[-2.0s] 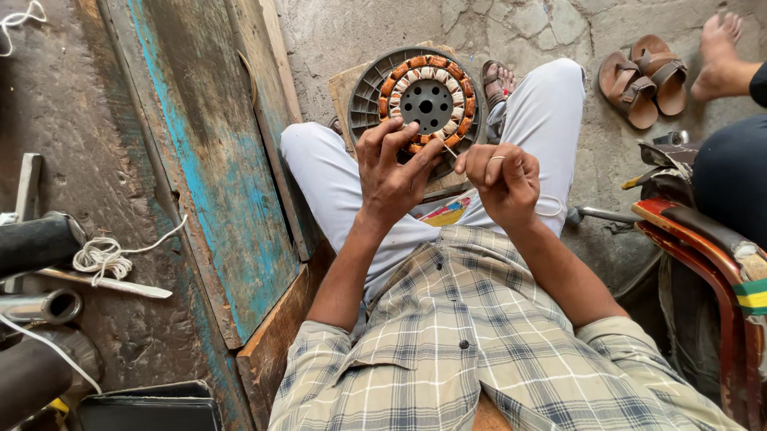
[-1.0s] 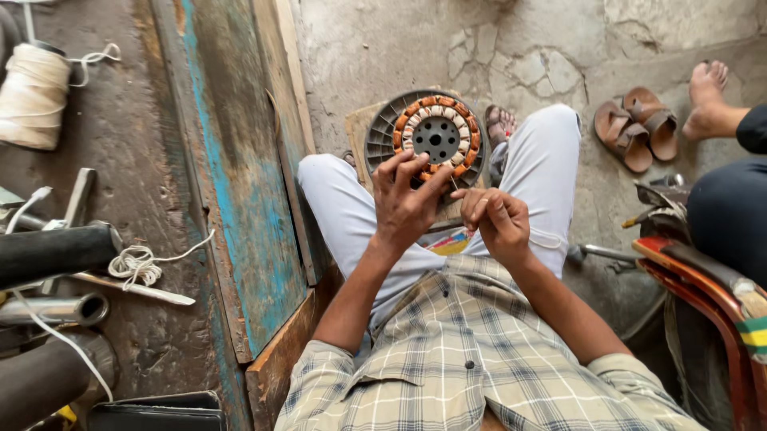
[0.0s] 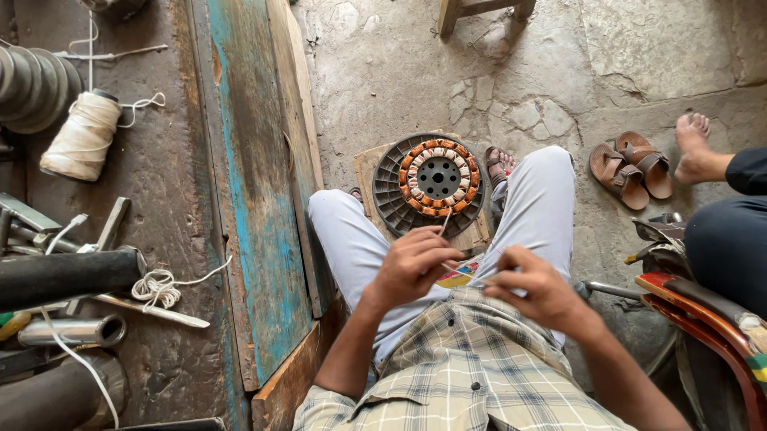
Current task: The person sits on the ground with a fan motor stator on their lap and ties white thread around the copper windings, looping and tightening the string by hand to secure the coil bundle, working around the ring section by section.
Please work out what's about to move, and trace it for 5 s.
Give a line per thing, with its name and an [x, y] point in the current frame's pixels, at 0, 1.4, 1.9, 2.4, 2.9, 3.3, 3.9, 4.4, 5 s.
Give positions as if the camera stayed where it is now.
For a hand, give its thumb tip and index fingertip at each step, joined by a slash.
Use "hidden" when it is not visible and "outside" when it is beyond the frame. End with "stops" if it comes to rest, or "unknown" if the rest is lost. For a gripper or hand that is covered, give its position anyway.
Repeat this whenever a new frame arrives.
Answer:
white binding thread: [448, 245] [440, 212] [451, 192] [456, 196] [452, 197] [452, 198] [456, 185] [424, 232] [470, 199]
left hand: [454, 264]/[461, 255] [454, 239]/[452, 226] [443, 195]/[434, 195] [448, 215]/[434, 202] [440, 211]/[431, 205] [441, 211]/[430, 205] [462, 207]/[462, 192] [463, 246]/[467, 229] [395, 225]/[414, 214]
right hand: [483, 297]/[487, 288] [464, 234]/[464, 226] [469, 194]/[476, 191] [481, 163]/[482, 160] [456, 152]/[456, 147] [455, 153]/[452, 146] [446, 171]/[442, 161] [426, 300]/[404, 292] [617, 212]/[600, 200]

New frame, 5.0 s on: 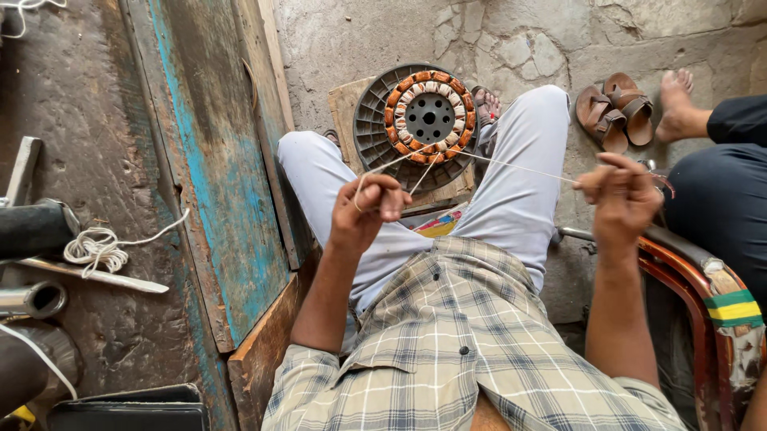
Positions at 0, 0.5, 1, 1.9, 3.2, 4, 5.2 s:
white binding thread: [461, 156] [435, 150] [414, 112] [423, 120] [494, 189] [462, 174] [448, 160]
left hand: [377, 186]/[398, 173] [407, 144]/[427, 145] [372, 93]/[360, 77] [432, 164]/[425, 144] [445, 168]/[435, 141] [447, 165]/[439, 137] [440, 165]/[433, 141]
right hand: [619, 172]/[602, 158] [465, 174]/[472, 151] [443, 155]/[448, 147] [441, 135]/[444, 127] [570, 261]/[567, 260] [464, 203]/[460, 198] [495, 158]/[473, 189]

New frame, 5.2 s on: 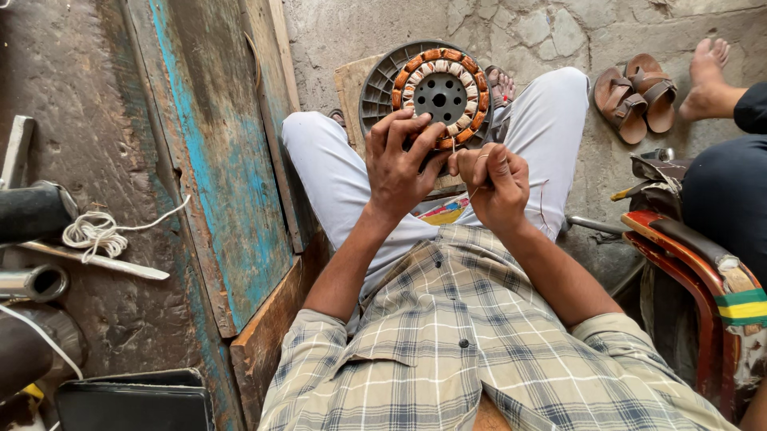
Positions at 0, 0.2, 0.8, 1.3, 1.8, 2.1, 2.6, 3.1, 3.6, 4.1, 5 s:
white binding thread: [455, 151] [455, 152] [461, 156] [507, 237] [576, 198] [462, 163] [469, 157] [463, 148] [471, 148] [465, 151] [449, 155]
left hand: [447, 154]/[441, 130] [445, 155]/[438, 127] [453, 151]/[445, 121] [502, 257]/[492, 246] [487, 228]/[476, 223] [490, 221]/[494, 198] [452, 176]/[452, 164] [441, 158]/[442, 150] [439, 170]/[439, 165] [437, 166]/[430, 159] [461, 222]/[458, 207]
right hand: [506, 151]/[481, 182] [503, 158]/[481, 189] [477, 185]/[468, 190] [532, 212]/[527, 206] outside [616, 136]/[620, 132] [474, 172]/[481, 162] [476, 148]/[490, 146] [485, 99]/[498, 104] [469, 74]/[478, 72] [456, 209]/[446, 198]

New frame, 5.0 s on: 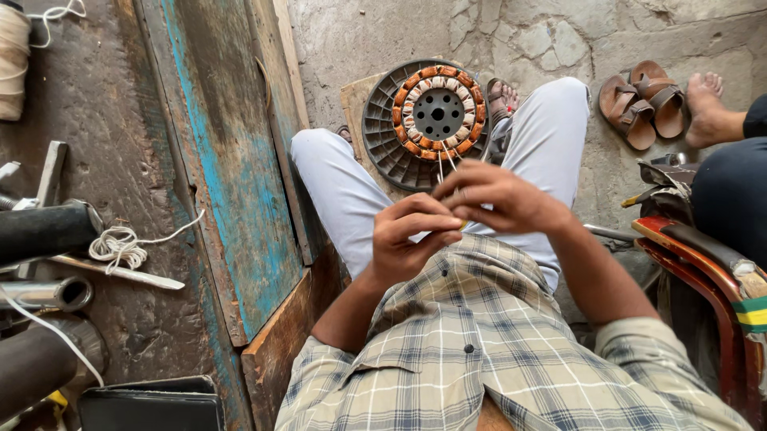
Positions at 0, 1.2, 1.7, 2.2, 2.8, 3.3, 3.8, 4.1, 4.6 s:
white binding thread: [446, 168] [489, 175] [462, 195] [470, 200] [458, 191] [466, 111] [452, 110] [542, 189] [566, 192]
left hand: [459, 231]/[456, 217] [449, 143]/[456, 130] [436, 135]/[439, 121] [444, 171]/[438, 141] [447, 172]/[438, 144] [452, 172]/[441, 148] [450, 167]/[436, 144] [497, 204]/[492, 174] [496, 239]/[489, 231]
right hand: [456, 219]/[446, 208] [617, 186]/[656, 167] [475, 239]/[465, 232] [501, 281]/[481, 260] [512, 239]/[501, 264] [516, 27]/[499, 69] [493, 14]/[478, 67] [581, 222]/[581, 203] [674, 147]/[669, 134]

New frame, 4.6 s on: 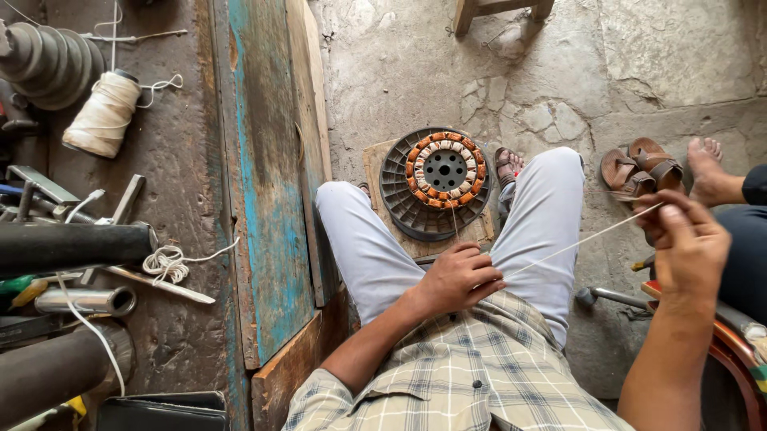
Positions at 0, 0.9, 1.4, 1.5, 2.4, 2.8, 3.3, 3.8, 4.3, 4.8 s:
white binding thread: [569, 247] [459, 222] stops
left hand: [502, 288]/[496, 280] [460, 244]/[462, 231] [451, 231]/[456, 223] [447, 226]/[450, 220] [437, 219]/[431, 208] [440, 219]/[431, 207] stops
right hand: [668, 209]/[662, 197] [485, 239]/[481, 228] [478, 228]/[484, 222] [476, 224]/[484, 221] [468, 176]/[474, 173] [457, 167]/[457, 159] [454, 168]/[459, 161] [464, 170]/[466, 158] [460, 163]/[462, 157] [455, 167]/[470, 165]

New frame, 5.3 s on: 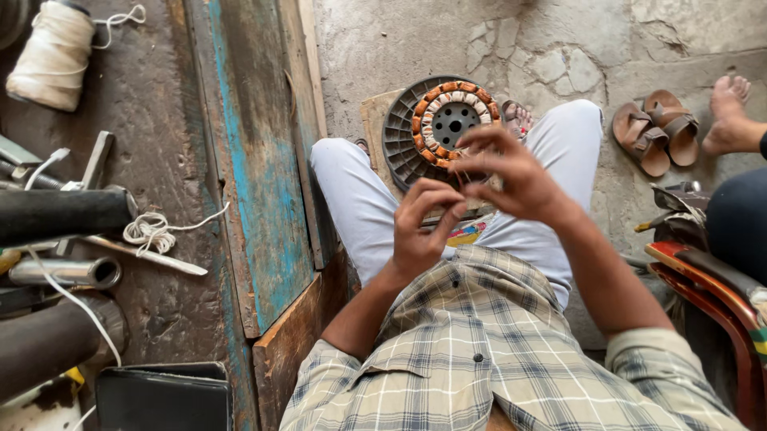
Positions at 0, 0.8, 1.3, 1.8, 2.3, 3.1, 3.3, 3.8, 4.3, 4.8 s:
white binding thread: [463, 180] [504, 209] [497, 188] [468, 211] [476, 196] [466, 202] stops
left hand: [463, 207]/[460, 198] [454, 164]/[451, 160] [460, 142]/[460, 131] [459, 146]/[454, 136] [455, 187]/[453, 153] [455, 184]/[461, 159] [454, 182]/[456, 156] [454, 184]/[454, 158] [454, 183]/[456, 158] [454, 181]/[456, 152]
right hand: [464, 191]/[456, 165] [592, 311]/[572, 302] [605, 227]/[635, 210] [484, 269]/[466, 253] [503, 281]/[491, 269] [512, 251]/[497, 273] [513, 248]/[496, 267] [495, 239]/[482, 257] [492, 246]/[478, 266] [505, 245]/[493, 265]

